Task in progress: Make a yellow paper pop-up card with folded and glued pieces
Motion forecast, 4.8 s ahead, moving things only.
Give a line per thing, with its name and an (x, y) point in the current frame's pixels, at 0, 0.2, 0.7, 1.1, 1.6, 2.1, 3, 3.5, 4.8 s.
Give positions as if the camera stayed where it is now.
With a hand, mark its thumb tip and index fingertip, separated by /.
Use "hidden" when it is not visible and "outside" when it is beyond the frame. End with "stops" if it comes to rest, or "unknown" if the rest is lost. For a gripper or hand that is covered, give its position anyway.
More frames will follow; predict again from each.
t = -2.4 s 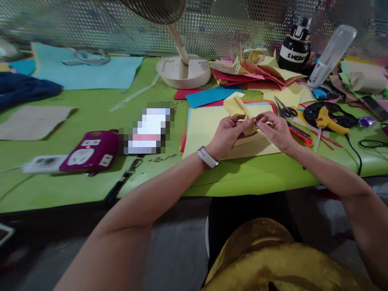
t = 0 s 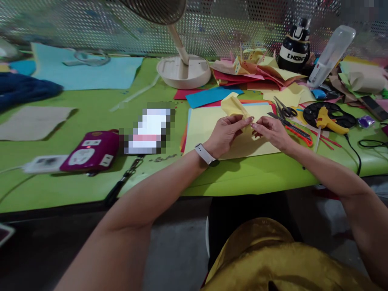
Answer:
folded yellow paper cutout: (238, 111) (239, 111) (237, 110) (238, 111) (238, 111) (239, 112) (241, 110) (243, 109) (256, 112)
left hand: (255, 119)/(250, 120) (255, 120)/(251, 121) (254, 119)/(249, 119) (256, 121)/(248, 122) (254, 121)/(248, 122) (253, 121)/(247, 121) (258, 127)/(253, 126) (258, 128)/(253, 131) (251, 116)/(243, 120)
right hand: (247, 125)/(254, 130) (246, 126)/(254, 131) (250, 119)/(256, 130) (244, 129)/(253, 133) (242, 132)/(251, 138) (243, 139)/(256, 137) (253, 119)/(261, 130) (253, 116)/(261, 129) (257, 111)/(267, 120)

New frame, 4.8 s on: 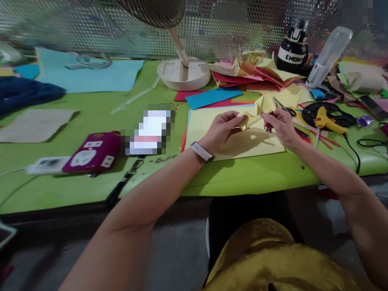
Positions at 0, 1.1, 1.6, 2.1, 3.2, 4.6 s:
folded yellow paper cutout: (255, 112) (250, 104) (243, 105) (248, 115) (249, 120) (244, 117)
left hand: (250, 117)/(242, 120) (242, 104)/(240, 113) (242, 108)/(238, 111) (249, 118)/(245, 114) (233, 121)/(229, 117) (235, 123)/(230, 115)
right hand: (255, 112)/(266, 120) (257, 106)/(266, 119) (254, 113)/(256, 121) (266, 102)/(262, 110) (266, 115)/(260, 104) (312, 66)/(311, 65)

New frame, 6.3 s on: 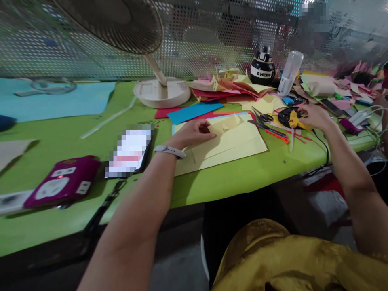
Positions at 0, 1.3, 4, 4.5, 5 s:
yellow hot glue gun: (297, 121) (292, 100) (233, 124) stops
right hand: (299, 119)/(296, 113) (280, 109)/(283, 106) (228, 131)/(228, 130) (231, 131)/(227, 130) (231, 131)/(229, 130)

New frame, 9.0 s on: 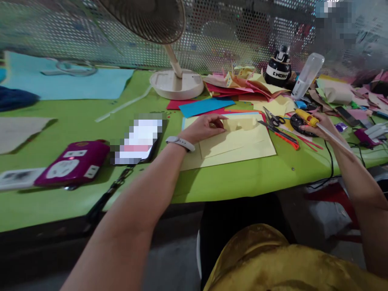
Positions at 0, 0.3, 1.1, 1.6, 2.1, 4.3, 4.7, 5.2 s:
folded yellow paper cutout: (239, 124) (240, 125) (240, 124) (240, 124) (240, 124) (236, 121) (238, 136) (239, 139)
slim metallic pen: hidden hidden hidden hidden (269, 114) (246, 115) (249, 127) (257, 119)
bright blue paper strip: hidden hidden hidden hidden hidden (213, 107) (218, 112) (226, 121)
left hand: (226, 132)/(227, 122) (226, 132)/(227, 122) (225, 132)/(226, 122) (226, 132)/(227, 122) (226, 132)/(228, 122) (195, 107)/(184, 105) unknown

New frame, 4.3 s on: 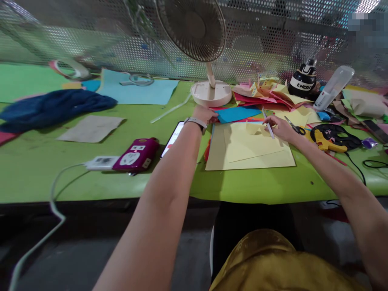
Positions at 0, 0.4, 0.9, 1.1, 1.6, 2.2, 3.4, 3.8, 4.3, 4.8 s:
folded yellow paper cutout: (258, 129) (260, 144) (261, 147) stops
slim metallic pen: (268, 124) (270, 136) (278, 130) (277, 119) (271, 119) (269, 121) (275, 119) (274, 121) (277, 118) (276, 118)
bright blue paper strip: (238, 114) (242, 120) (249, 129) (252, 129) stops
right hand: (265, 130)/(264, 126) (265, 142)/(264, 137) (266, 131)/(265, 131) (270, 111)/(274, 118) (257, 118)/(265, 123) (257, 122)/(259, 126) (258, 118)/(258, 122) (256, 121)/(257, 125) (259, 116)/(261, 121) (258, 118)/(260, 123)

